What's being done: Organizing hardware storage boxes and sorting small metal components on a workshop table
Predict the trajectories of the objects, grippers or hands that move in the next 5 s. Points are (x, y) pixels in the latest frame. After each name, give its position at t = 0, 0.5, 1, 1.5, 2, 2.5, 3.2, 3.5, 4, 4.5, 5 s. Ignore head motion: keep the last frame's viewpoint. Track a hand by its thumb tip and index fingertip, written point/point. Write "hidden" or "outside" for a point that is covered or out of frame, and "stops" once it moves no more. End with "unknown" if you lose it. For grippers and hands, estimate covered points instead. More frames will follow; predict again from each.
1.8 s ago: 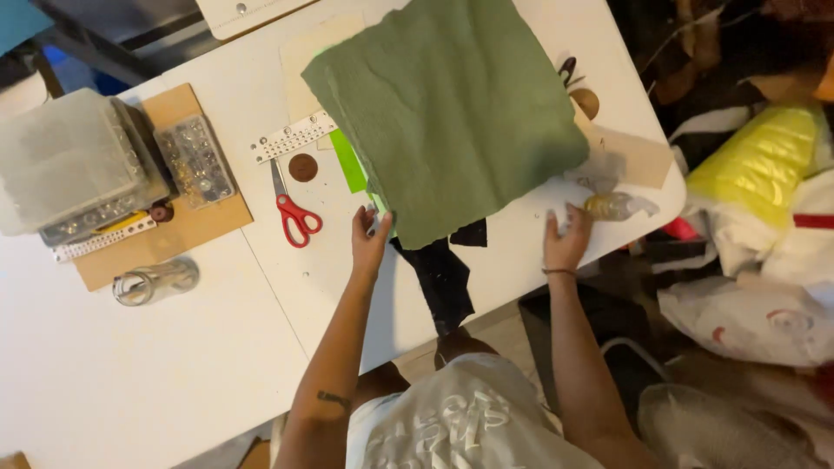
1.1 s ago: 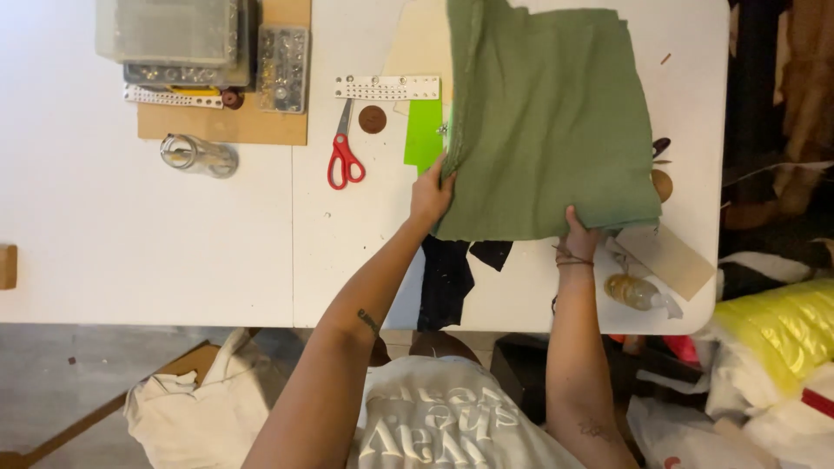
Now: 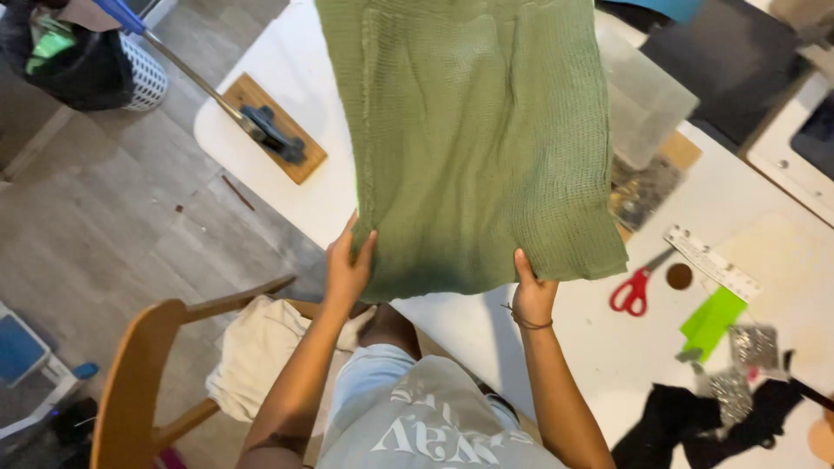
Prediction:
folded olive green fabric stack: (476, 143) (426, 37) (388, 17) (522, 148) stops
hand press with wooden base and blue handle: (271, 130) (271, 130) (271, 130) (260, 139) (324, 198) (470, 307) (577, 339) (653, 361) outside outside outside
irregular black fabric piece: (665, 423) (665, 423) (665, 423) (665, 423) (665, 423) (659, 410) (661, 439) outside stops
left hand: (373, 235)/(361, 209) (344, 84)/(337, 44) (273, 177)/(222, 163) (266, 116)/(247, 98) (340, 190)/(332, 167) (503, 314)/(508, 295) (619, 384)/(638, 385) (714, 416)/(749, 425) outside outside outside
right hand: (520, 247)/(542, 231) (436, 136)/(451, 143) (384, 119)/(376, 134) (413, 227)/(407, 228) (515, 334)/(514, 329) (626, 412)/(682, 432) (662, 467)/outside outside outside outside outside

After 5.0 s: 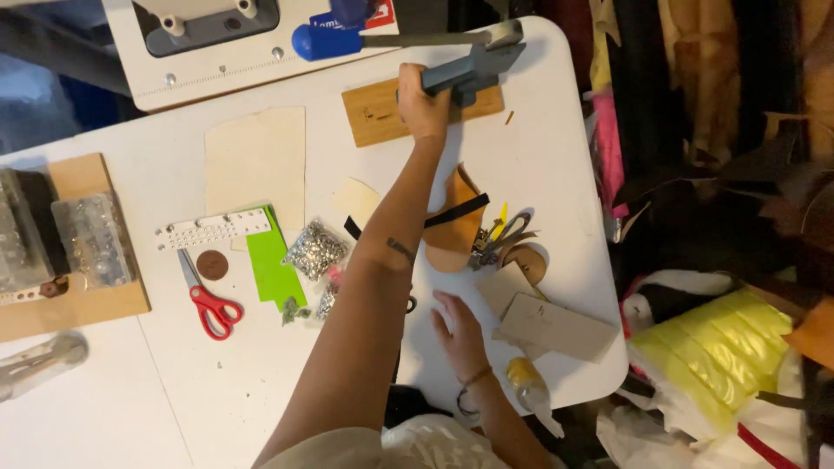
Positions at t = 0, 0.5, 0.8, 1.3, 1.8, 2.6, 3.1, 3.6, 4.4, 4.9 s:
hand press with wooden base and blue handle: (440, 89) (406, 128) stops
irregular black fabric piece: (410, 404) (410, 404) (400, 400) (381, 407) (374, 399) (302, 444) (313, 461) (350, 432) (443, 139) (459, 136)
long black fabric piece: (383, 316) (383, 316) (383, 316) (387, 295) (435, 358) outside outside outside (462, 141) (459, 176)
thin black strap: (450, 214) (420, 226) (433, 282) (427, 295) stops
left hand: (446, 87)/(429, 80) (351, 306)/(342, 308) (377, 365)/(356, 351) (355, 389)/(329, 374) (349, 408)/(338, 391) outside outside outside (301, 328)/(285, 303) (303, 353)/(290, 335)
right hand: (433, 312)/(433, 294) (420, 246)/(412, 237) (413, 312)/(429, 294) (394, 320)/(403, 313) (439, 390)/(454, 377) outside outside outside (460, 165)/(493, 152) (319, 269)/(303, 254)

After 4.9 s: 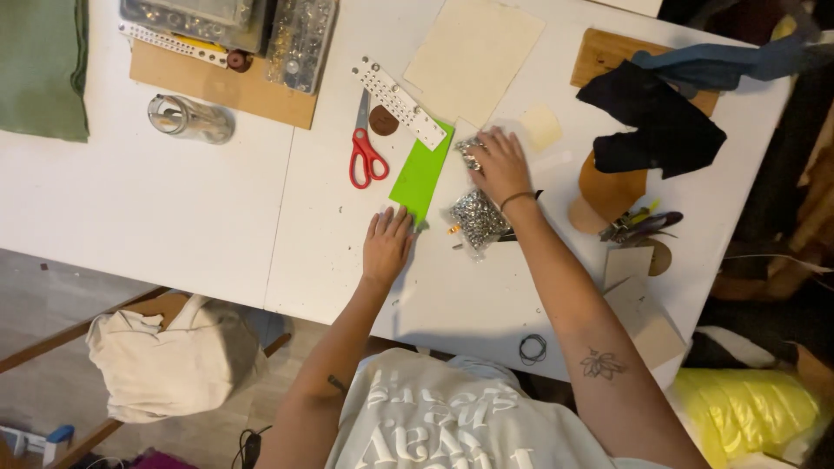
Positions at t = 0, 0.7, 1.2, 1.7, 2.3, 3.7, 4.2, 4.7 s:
lime green strip: (420, 176) (424, 182) (422, 162) (466, 71) (509, 54) stops
cream pattern sheet: (473, 60) (473, 60) (473, 60) (455, 62) (495, 47) stops
white perforated strip with eyelets: (399, 103) (399, 103) (399, 103) (399, 103) (399, 103) (345, 289) (305, 48) (292, 17)
red-handled scissors: (362, 143) (362, 143) (362, 143) (356, 143) (347, 161) (340, 173) stops
bag of silver rivets with pink tag: (472, 151) (514, 155) stops
left hand: (414, 236)/(412, 215) (405, 216)/(390, 191) (416, 177)/(415, 157) (382, 194)/(385, 175) (373, 210)/(366, 188) (350, 262)/(355, 243) (296, 61)/(291, 44) (307, 88)/(300, 60)
right hand: (472, 170)/(469, 150) (429, 174)/(443, 177) (431, 129)/(458, 94) (479, 61)/(505, 5) (474, 78)/(499, 62) (360, 317)/(371, 291) (367, 294)/(370, 280) (379, 147)/(402, 122)

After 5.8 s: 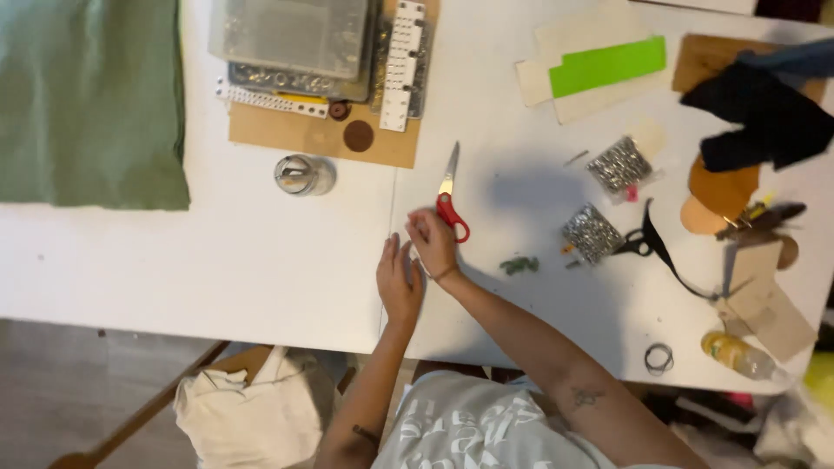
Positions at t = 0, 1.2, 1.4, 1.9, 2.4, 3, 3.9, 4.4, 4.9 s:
thin black strap: (661, 254) (661, 254) (661, 254) (661, 254) (661, 254) (661, 254) (696, 222) stops
bag of silver rivets with orange tag: (592, 234) (591, 222) (570, 222) (460, 227) (239, 24) outside stops
bag of silver rivets with pink tag: (619, 165) (619, 165) (619, 165) (603, 167) (370, 53) (302, 13) stops
clump of green fabric scraps: (519, 266) (519, 266) (519, 266) (519, 266) (519, 266) (519, 266) (516, 262) (552, 271) (547, 273)
left hand: (414, 259)/(408, 241) (571, 227)/(555, 223) (561, 218)/(555, 219) (451, 234)/(441, 216) (237, 38)/(234, 36) (238, 54)/(196, 21) (532, 269)/(507, 242) (562, 311)/(554, 274) (485, 274)/(479, 255)
right hand: (405, 223)/(409, 216) (595, 227)/(596, 206) (617, 201)/(609, 199) (599, 186)/(620, 163) (378, 63)/(417, 47) (409, 152)/(426, 125) (685, 261)/(705, 247) (581, 227)/(592, 215) (554, 250)/(564, 251)

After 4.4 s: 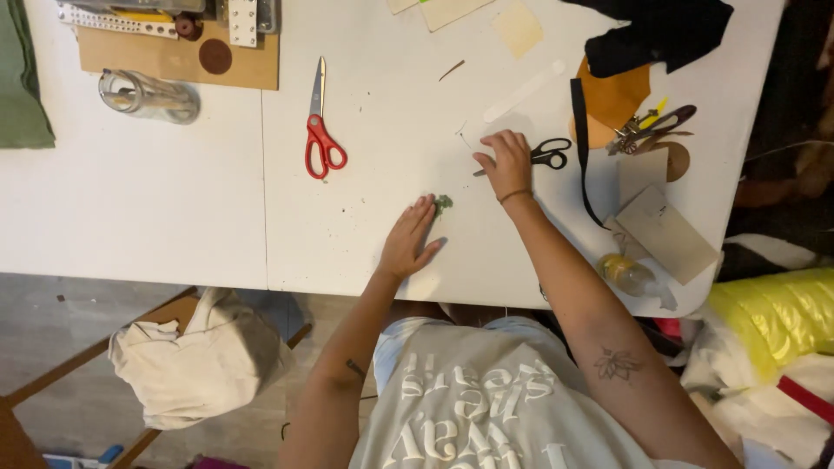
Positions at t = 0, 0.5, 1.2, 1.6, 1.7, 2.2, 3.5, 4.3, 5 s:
left hand: (443, 241)/(434, 202) (364, 206)/(354, 184) (370, 276)/(366, 269) (286, 312)/(283, 307) (251, 319)/(247, 315) (125, 272)/(119, 273) outside (32, 171)/(43, 162) (332, 258)/(321, 216)
right hand: (474, 156)/(483, 142) (448, 182)/(456, 182) (405, 260)/(411, 253) (291, 310)/(290, 303) (263, 317)/(262, 310) (125, 269)/(121, 264) outside (140, 270)/(141, 265) (435, 286)/(471, 284)

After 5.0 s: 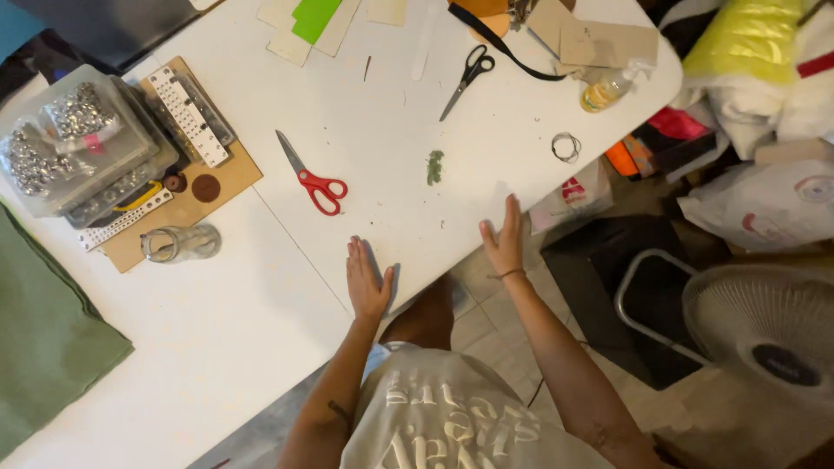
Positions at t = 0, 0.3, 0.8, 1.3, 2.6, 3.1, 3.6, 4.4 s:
clump of green fabric scraps: (434, 167) (434, 167) (434, 167) (434, 167) (469, 263) (469, 283) (447, 334) (280, 438)
left hand: (392, 269)/(360, 243) (402, 218)/(366, 199) (467, 163)/(438, 135) (401, 223)/(393, 203) (462, 253)/(482, 243) (460, 275)/(481, 253) (419, 348)/(422, 312) outside/(197, 465)
right hand: (485, 222)/(510, 197) (503, 125)/(538, 105) (490, 144)/(487, 117) (497, 142)/(486, 121) (459, 235)/(445, 265) (481, 206)/(451, 234) (425, 298)/(418, 319) (210, 429)/(221, 433)

